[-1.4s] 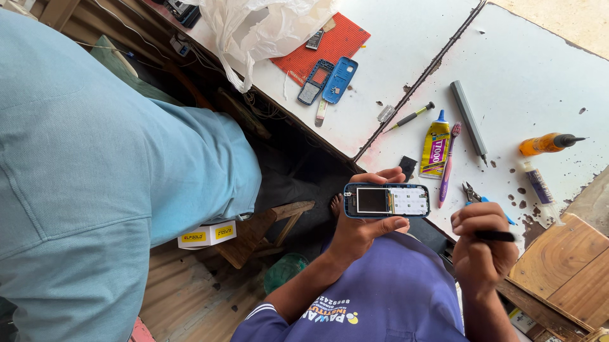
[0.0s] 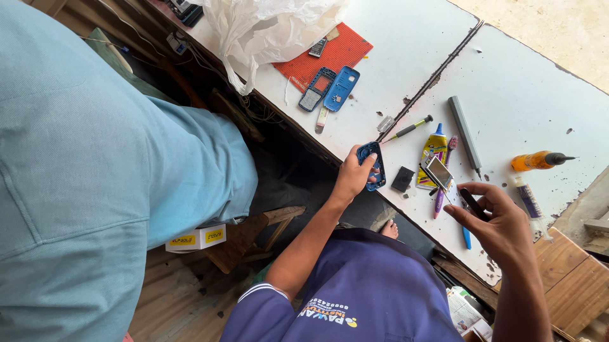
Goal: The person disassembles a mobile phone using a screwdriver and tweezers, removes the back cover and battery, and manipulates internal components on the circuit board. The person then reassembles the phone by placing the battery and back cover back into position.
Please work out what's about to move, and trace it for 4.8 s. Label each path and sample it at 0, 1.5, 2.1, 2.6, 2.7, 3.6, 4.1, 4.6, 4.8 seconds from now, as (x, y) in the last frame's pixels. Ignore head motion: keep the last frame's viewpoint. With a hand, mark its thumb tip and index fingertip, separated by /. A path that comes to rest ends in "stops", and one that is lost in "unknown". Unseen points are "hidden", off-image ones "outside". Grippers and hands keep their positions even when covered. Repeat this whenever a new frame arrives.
green phone circuit board with screen: (440, 177) (375, 183) (374, 190) (380, 190) (378, 187) (377, 199) (392, 183) (401, 180) (402, 180)
blue phone inner housing frame: (372, 166) (408, 150) stops
black tweezers: (473, 204) (410, 242) (451, 230) (456, 240) (464, 240) (525, 225) (521, 259) (515, 317) (512, 318)
flux syringe with purple label: (528, 199) (528, 199) (528, 199) (528, 199) (528, 199) (528, 199) (559, 256) (453, 259) (448, 255)
left hand: (374, 156)/(371, 154) (358, 158)/(385, 151) (340, 163)/(385, 150) (348, 160)/(392, 148) (349, 159)/(390, 149) (358, 174)/(385, 173) (368, 156)/(398, 159) (371, 155)/(408, 157) (372, 156)/(409, 154)
right hand: (449, 212)/(463, 189) (409, 244)/(393, 251) (441, 230)/(434, 225) (436, 239)/(437, 231) (445, 240)/(449, 231) (510, 220)/(526, 214) (603, 289)/(583, 276) (493, 299)/(486, 283) (484, 297)/(479, 280)

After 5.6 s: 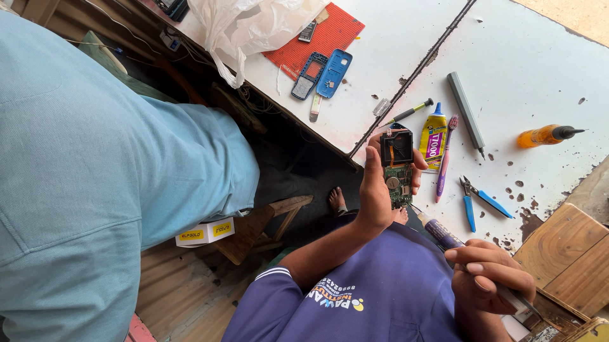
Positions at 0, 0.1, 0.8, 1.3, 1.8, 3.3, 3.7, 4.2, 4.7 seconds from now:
green phone circuit board with screen: (398, 169) (397, 169) (398, 170) (413, 178) (414, 178) (416, 177) (398, 182) (353, 194) (361, 189)
black tweezers: (526, 304) (526, 303) (528, 302) (528, 287) (528, 271) (542, 283) (555, 188) (469, 134) (478, 143)
flux syringe with purple label: (447, 238) (447, 238) (451, 238) (450, 235) (468, 245) (472, 250) (526, 196) (456, 141) (472, 137)
left hand: (366, 147)/(399, 142) (366, 147)/(399, 142) (367, 146)/(401, 143) (386, 147)/(421, 152) (390, 147)/(424, 157) (391, 148)/(425, 157) (371, 156)/(403, 156) (329, 173)/(355, 173) (337, 167)/(362, 167)
right hand: (490, 279)/(487, 262) (489, 278)/(487, 261) (493, 277)/(491, 259) (492, 270)/(486, 253) (562, 316)/(473, 259) (562, 302)/(481, 269) (547, 200)/(545, 181) (466, 145)/(476, 128) (460, 178)/(467, 164)

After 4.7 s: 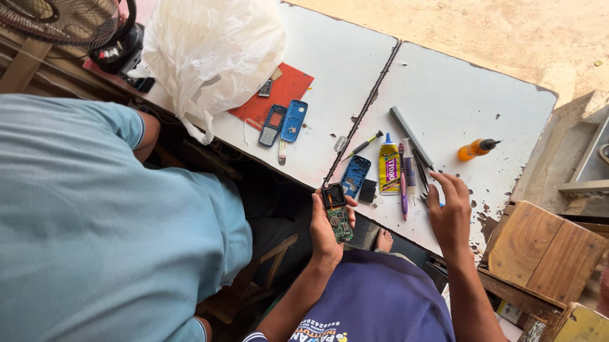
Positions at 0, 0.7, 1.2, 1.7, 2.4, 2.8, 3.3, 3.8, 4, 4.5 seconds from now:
green phone circuit board with screen: (338, 213) (358, 218) (415, 214) (502, 244) (533, 268) (553, 262) (467, 220) (378, 199) (378, 197) (386, 201)
green-handled soldering iron: hidden hidden hidden hidden outside outside outside (498, 242) (495, 244) (511, 259)
left hand: (312, 195)/(336, 192) (364, 188)/(381, 194) (436, 197)/(449, 198) (533, 217)/(550, 224) (547, 220)/(585, 240) (552, 210)/(603, 228) (452, 178)/(494, 179) (356, 169)/(385, 161) (357, 167)/(386, 159) (366, 168)/(397, 161)
right hand: (428, 189)/(431, 175) (545, 338)/(548, 327) outside unknown

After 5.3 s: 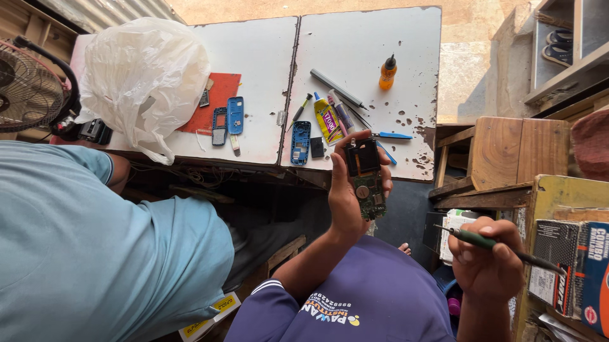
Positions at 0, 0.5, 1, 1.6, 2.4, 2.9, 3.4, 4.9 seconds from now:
green phone circuit board with screen: (366, 179) (376, 183) (379, 188) (383, 189) (384, 189) (385, 189) (339, 180) (362, 184)
green-handled soldering iron: (482, 243) (449, 264) (443, 268) (447, 270) (446, 269) (450, 273) (463, 198) (418, 256)
left hand: (329, 155)/(365, 134) (337, 165)/(374, 141) (343, 168)/(379, 146) (347, 167)/(385, 145) unknown
right hand: (502, 247)/(483, 237) (446, 274)/(458, 262) (441, 276)/(451, 265) (445, 279)/(456, 267) (444, 279)/(454, 267) (452, 283)/(462, 270) (473, 197)/(466, 195) (418, 262)/(424, 248)

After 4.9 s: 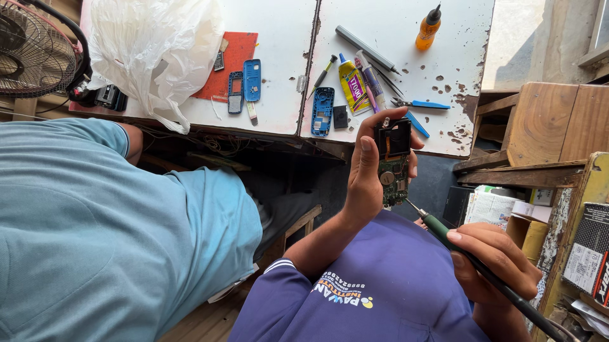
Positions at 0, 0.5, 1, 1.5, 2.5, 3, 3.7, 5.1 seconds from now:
green phone circuit board with screen: (394, 162) (394, 162) (395, 163) (398, 164) (398, 172) stops
right hand: (451, 247)/(458, 232) (456, 248)/(463, 232) (454, 246)/(461, 233) (456, 247)/(463, 232) (459, 253)/(465, 237) (458, 255)/(465, 239) stops

